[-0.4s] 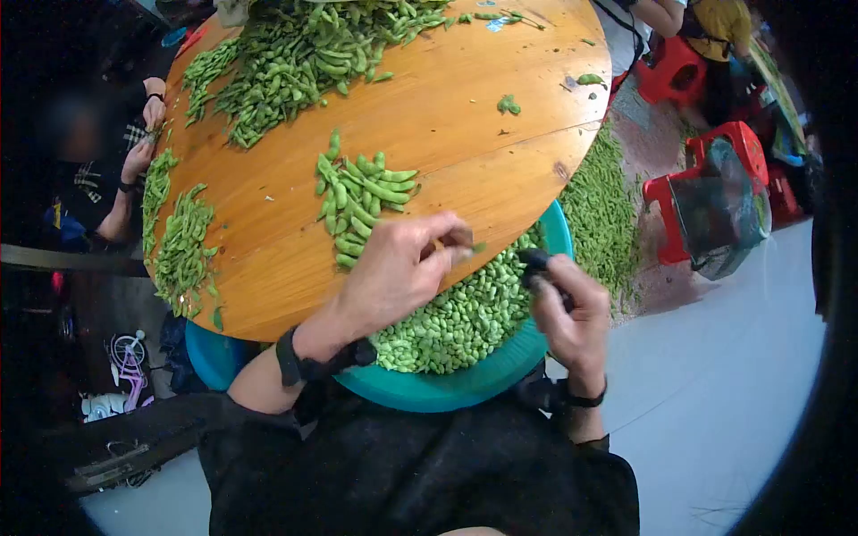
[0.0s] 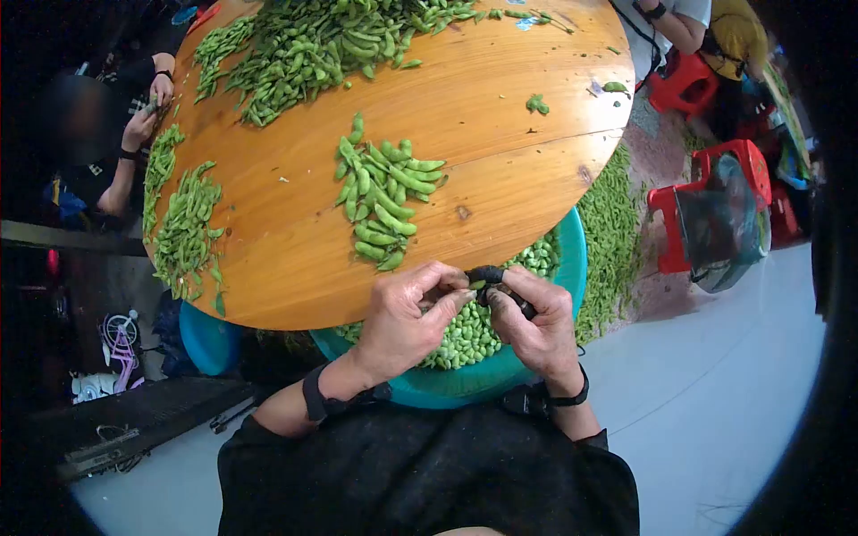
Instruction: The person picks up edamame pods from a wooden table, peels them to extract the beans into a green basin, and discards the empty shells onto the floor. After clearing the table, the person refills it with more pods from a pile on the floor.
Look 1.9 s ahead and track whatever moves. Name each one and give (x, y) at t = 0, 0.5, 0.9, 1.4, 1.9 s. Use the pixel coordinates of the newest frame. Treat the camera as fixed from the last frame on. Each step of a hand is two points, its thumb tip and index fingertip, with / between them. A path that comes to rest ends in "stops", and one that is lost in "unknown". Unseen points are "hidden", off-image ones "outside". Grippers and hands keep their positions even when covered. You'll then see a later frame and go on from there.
green edamame pod: (477, 285) (496, 300) (499, 296) (501, 290) (491, 302)
left hand: (466, 293)/(465, 283) (486, 309)/(486, 302) (488, 299)/(478, 301) (472, 295)/(483, 299) (489, 297)/(491, 300)
right hand: (494, 297)/(483, 282) (507, 306)/(492, 297) (496, 308)/(492, 287) (522, 284)/(508, 278) (502, 295)/(504, 274)

